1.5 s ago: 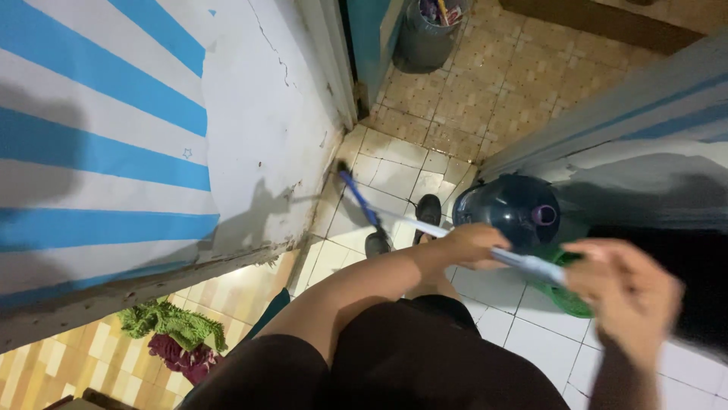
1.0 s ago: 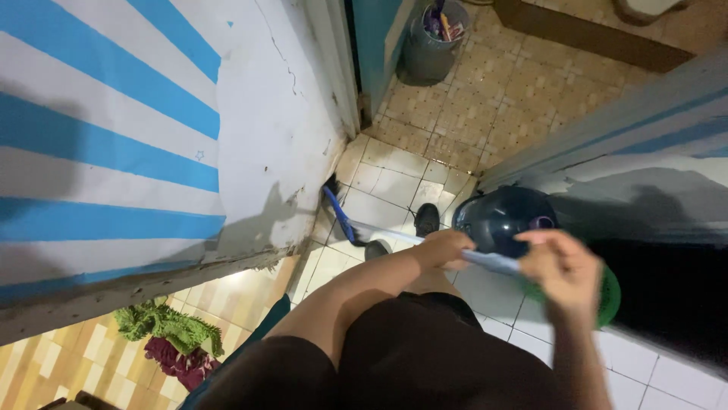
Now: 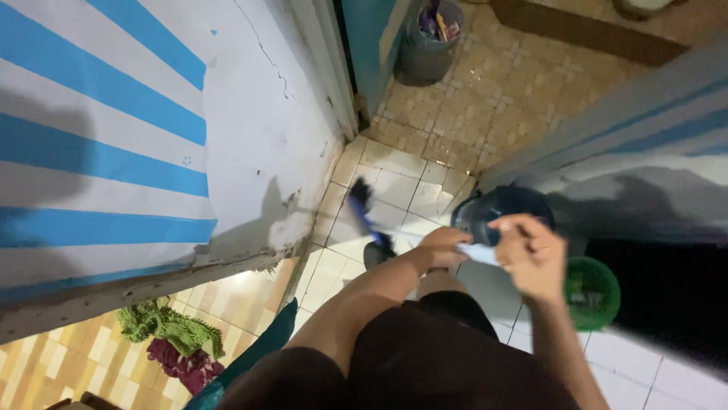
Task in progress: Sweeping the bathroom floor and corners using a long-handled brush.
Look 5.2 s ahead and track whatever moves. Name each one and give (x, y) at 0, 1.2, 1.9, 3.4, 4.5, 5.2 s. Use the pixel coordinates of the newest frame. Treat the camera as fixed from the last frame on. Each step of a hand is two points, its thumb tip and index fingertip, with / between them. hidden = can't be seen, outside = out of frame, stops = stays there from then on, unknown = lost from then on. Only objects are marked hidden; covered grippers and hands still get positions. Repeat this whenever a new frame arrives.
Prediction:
blue broom with long pale handle: (414, 238) (477, 221) (478, 226) (463, 178) (438, 206) (503, 193)
left hand: (468, 257)/(468, 248) (518, 226)/(514, 217) (527, 223)/(517, 225) (511, 201)/(509, 191) (499, 224)/(496, 219) (558, 223)/(556, 214)
right hand: (505, 230)/(497, 227) (573, 192)/(563, 195) (588, 199)/(580, 200) (546, 166)/(545, 167) (551, 190)/(546, 194) (601, 198)/(600, 194)

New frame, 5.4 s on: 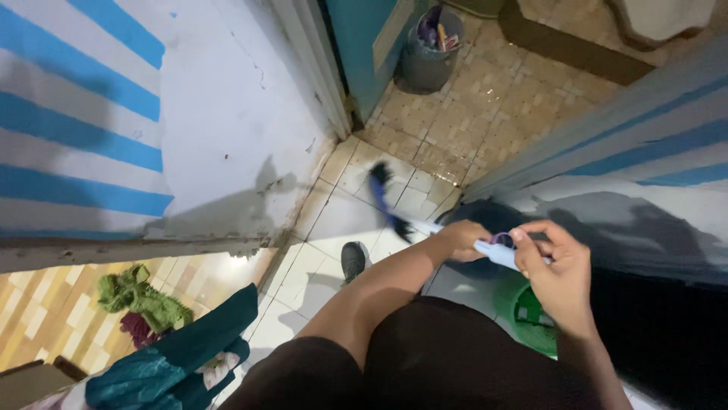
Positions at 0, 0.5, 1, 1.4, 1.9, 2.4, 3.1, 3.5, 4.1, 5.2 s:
blue broom with long pale handle: (431, 228) (428, 227) (466, 219) (439, 219) (421, 214) (411, 232) (431, 231) (445, 203) (436, 207) (406, 305)
left hand: (487, 256)/(488, 251) (475, 255)/(474, 247) (525, 257)/(524, 249) (498, 254)/(496, 243) (484, 227)/(473, 226) (465, 220)/(461, 214) (481, 226)/(482, 210) (500, 199)/(489, 200) (503, 196)/(499, 189) (463, 278)/(461, 267)
right hand: (519, 235)/(518, 236) (507, 238)/(506, 238) (572, 241)/(570, 243) (570, 240)/(564, 240) (537, 217)/(535, 216) (490, 207)/(489, 199) (502, 213)/(500, 210) (528, 191)/(526, 188) (540, 180)/(540, 173) (495, 238)/(490, 233)

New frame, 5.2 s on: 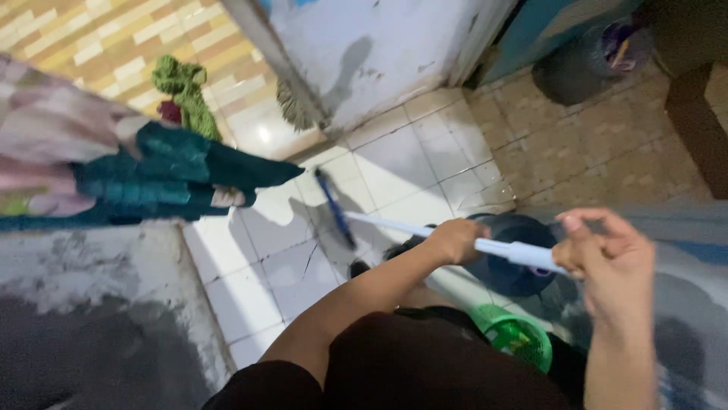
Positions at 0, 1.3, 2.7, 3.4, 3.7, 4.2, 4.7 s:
blue broom with long pale handle: (419, 230) (283, 250) (272, 301) (300, 313) (329, 270) (385, 233) (440, 251)
left hand: (475, 255)/(479, 247) (347, 226)/(340, 232) (329, 267)/(327, 264) (354, 279)/(353, 274) (390, 248)/(385, 250) (455, 223)/(439, 224) (511, 245)/(497, 243)
right hand: (568, 222)/(565, 216) (317, 230)/(317, 226) (266, 265)/(269, 258) (333, 259)/(332, 257) (376, 242)/(373, 239) (451, 251)/(444, 242) (533, 260)/(526, 251)

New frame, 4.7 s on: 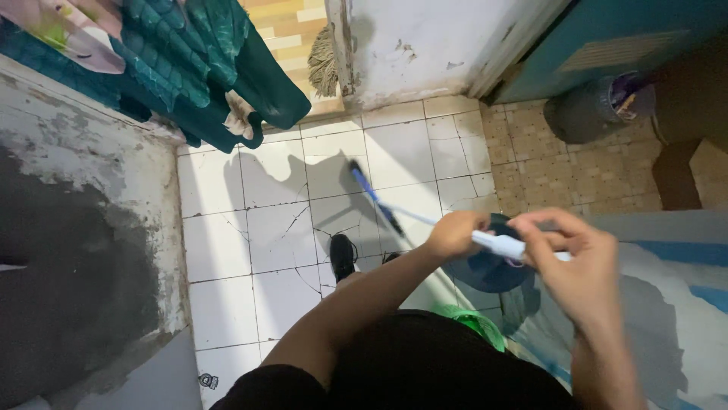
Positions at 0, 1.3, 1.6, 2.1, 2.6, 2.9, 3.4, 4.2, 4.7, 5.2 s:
blue broom with long pale handle: (428, 221) (409, 238) (425, 214) (413, 224) (363, 279) (322, 272) (292, 319) (350, 331) (340, 355) (326, 357)
left hand: (492, 238)/(479, 234) (464, 247)/(460, 245) (476, 234)/(478, 223) (478, 226)/(464, 224) (416, 269)/(415, 268) (375, 264)/(378, 251) (362, 310)/(364, 297) (408, 361)/(407, 344) (413, 378)/(419, 353) (393, 367)/(386, 367)
right hand: (515, 230)/(510, 222) (498, 238)/(493, 230) (466, 240)/(463, 228) (499, 227)/(492, 216) (455, 241)/(451, 240) (367, 273)/(364, 265) (333, 338)/(325, 322) outside/(353, 405) outside outside

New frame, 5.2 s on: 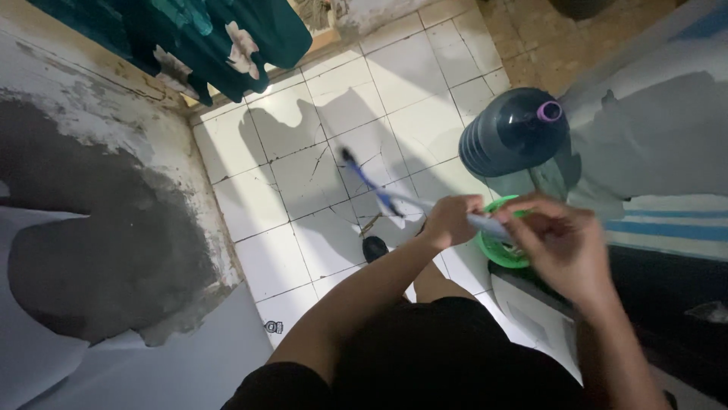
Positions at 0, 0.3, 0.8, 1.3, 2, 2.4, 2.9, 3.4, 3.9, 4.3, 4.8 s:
blue broom with long pale handle: (423, 205) (443, 214) (474, 220) (507, 240) (530, 249) (471, 279) (440, 289) (406, 306) (369, 315) (333, 340) (324, 340)
left hand: (480, 223)/(473, 224) (486, 239)/(489, 232) (529, 245)/(526, 238) (552, 252)/(550, 243) (564, 271)/(579, 249) (513, 277)/(511, 268) (483, 279)/(479, 275) (463, 290)/(461, 286) (422, 303)/(421, 295) (391, 319)/(385, 313) (377, 316)/(375, 309)
right hand: (502, 230)/(495, 221) (493, 235)/(495, 228) (553, 257)/(551, 245) (637, 267)/(627, 257) (640, 290)/(633, 274) (584, 278)/(576, 272) (530, 284)/(525, 278) (490, 302)/(483, 291) (437, 332)/(434, 323) (409, 325)/(406, 323) (379, 332)/(380, 325)

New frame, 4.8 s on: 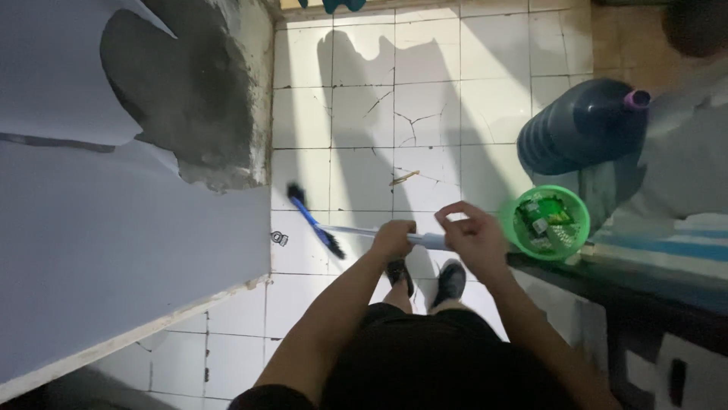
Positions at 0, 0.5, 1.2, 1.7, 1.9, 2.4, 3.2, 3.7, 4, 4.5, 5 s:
blue broom with long pale handle: (367, 232) (441, 231) (508, 263) (566, 279) (524, 288) (524, 281) (488, 291) (539, 309) (493, 293) (413, 287) (401, 287)
left hand: (412, 240)/(413, 234) (485, 252)/(486, 246) (551, 292)/(547, 287) (601, 305)/(602, 298) (564, 303)/(568, 302) (569, 305)/(567, 292) (522, 298)/(522, 290) (576, 331)/(580, 325) (535, 313)/(540, 301) (455, 308)/(457, 304) (443, 307)/(448, 294)
right hand: (439, 222)/(440, 220) (542, 248)/(540, 246) (609, 309)/(607, 299) (697, 343)/(694, 330) (647, 327)/(644, 319) (666, 334)/(661, 326) (606, 319)/(603, 311) (654, 352)/(652, 338) (640, 342)/(637, 332) (499, 308)/(494, 302) (480, 308)/(479, 300)

